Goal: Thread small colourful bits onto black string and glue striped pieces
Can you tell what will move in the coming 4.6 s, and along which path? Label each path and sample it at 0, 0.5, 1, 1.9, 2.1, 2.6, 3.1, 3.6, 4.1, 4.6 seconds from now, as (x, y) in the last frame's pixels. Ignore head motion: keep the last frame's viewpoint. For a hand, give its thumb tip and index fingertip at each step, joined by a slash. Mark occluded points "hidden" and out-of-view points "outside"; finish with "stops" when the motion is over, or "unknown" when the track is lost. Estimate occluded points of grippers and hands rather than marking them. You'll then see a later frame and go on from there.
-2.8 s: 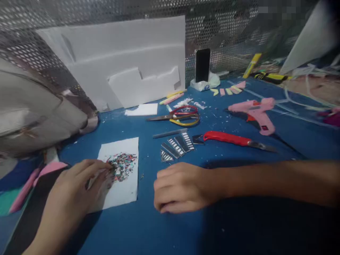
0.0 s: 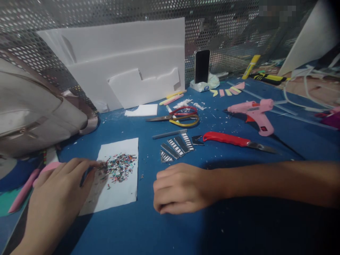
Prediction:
left hand: (94, 169)/(95, 167) (97, 169)/(97, 169) (99, 168)/(97, 169) (103, 169)/(100, 166) (103, 168)/(102, 167) (102, 169)/(101, 169) (101, 170)/(101, 169) (103, 170)/(103, 167) (109, 173)/(108, 167) (106, 172)/(106, 170)

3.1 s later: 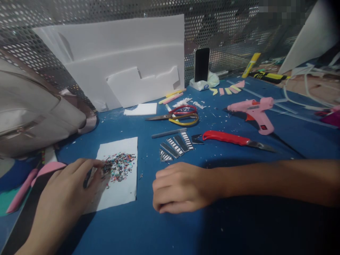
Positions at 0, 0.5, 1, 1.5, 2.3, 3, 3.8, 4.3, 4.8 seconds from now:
left hand: (100, 170)/(100, 168) (102, 169)/(102, 167) (108, 172)/(107, 166) (105, 172)/(105, 169) (105, 172)/(102, 169) (105, 172)/(106, 167) (108, 172)/(108, 168) (114, 174)/(118, 170) (99, 171)/(103, 169)

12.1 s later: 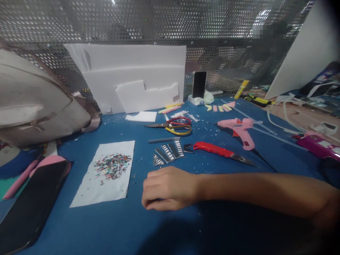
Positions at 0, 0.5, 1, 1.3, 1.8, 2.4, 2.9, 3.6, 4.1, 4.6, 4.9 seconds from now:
right hand: (148, 208)/(149, 207) (148, 210)/(149, 207) (148, 209)/(149, 207) (148, 210)/(148, 207) (148, 209)/(149, 208) (149, 202)/(150, 202) (148, 196)/(149, 197) (147, 203)/(149, 205) (147, 196)/(147, 198) stops

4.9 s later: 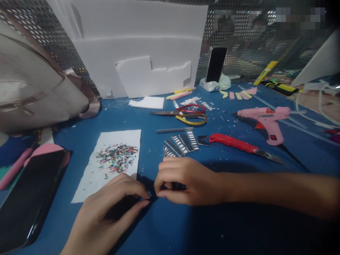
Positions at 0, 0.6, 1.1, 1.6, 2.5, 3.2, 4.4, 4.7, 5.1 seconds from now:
thin black string: (155, 198) (155, 198) (155, 200) (155, 200) (157, 204) (157, 211) (157, 203) (158, 196) (158, 197)
left hand: (144, 198)/(146, 201) (145, 198)/(148, 200) (145, 204)/(149, 204) (147, 203)/(151, 204) (149, 206)/(156, 210) (149, 213)/(158, 219) (149, 205)/(153, 210) (155, 214)/(155, 218) (151, 208)/(155, 215)
right hand: (159, 196)/(161, 196) (160, 197)/(161, 197) (161, 197)/(163, 199) (161, 197)/(163, 198) (161, 203)/(162, 203) (161, 213)/(158, 208) (162, 200)/(160, 202) (162, 191)/(161, 194) (162, 193)/(162, 196)

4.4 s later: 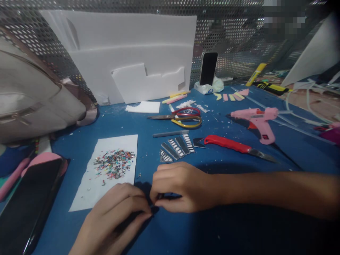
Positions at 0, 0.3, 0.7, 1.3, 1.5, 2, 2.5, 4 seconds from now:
thin black string: (154, 208) (155, 200) (155, 201) (153, 204) (152, 204) stops
left hand: (146, 210)/(150, 215) (153, 218)/(152, 222) (148, 212)/(152, 219) (143, 210)/(148, 215) (144, 206)/(147, 208) (142, 206)/(144, 206) (144, 207)/(145, 207) (144, 209)/(147, 213)
right hand: (158, 203)/(157, 206) (158, 195)/(158, 198) (159, 197)/(158, 199) (158, 200)/(158, 203) stops

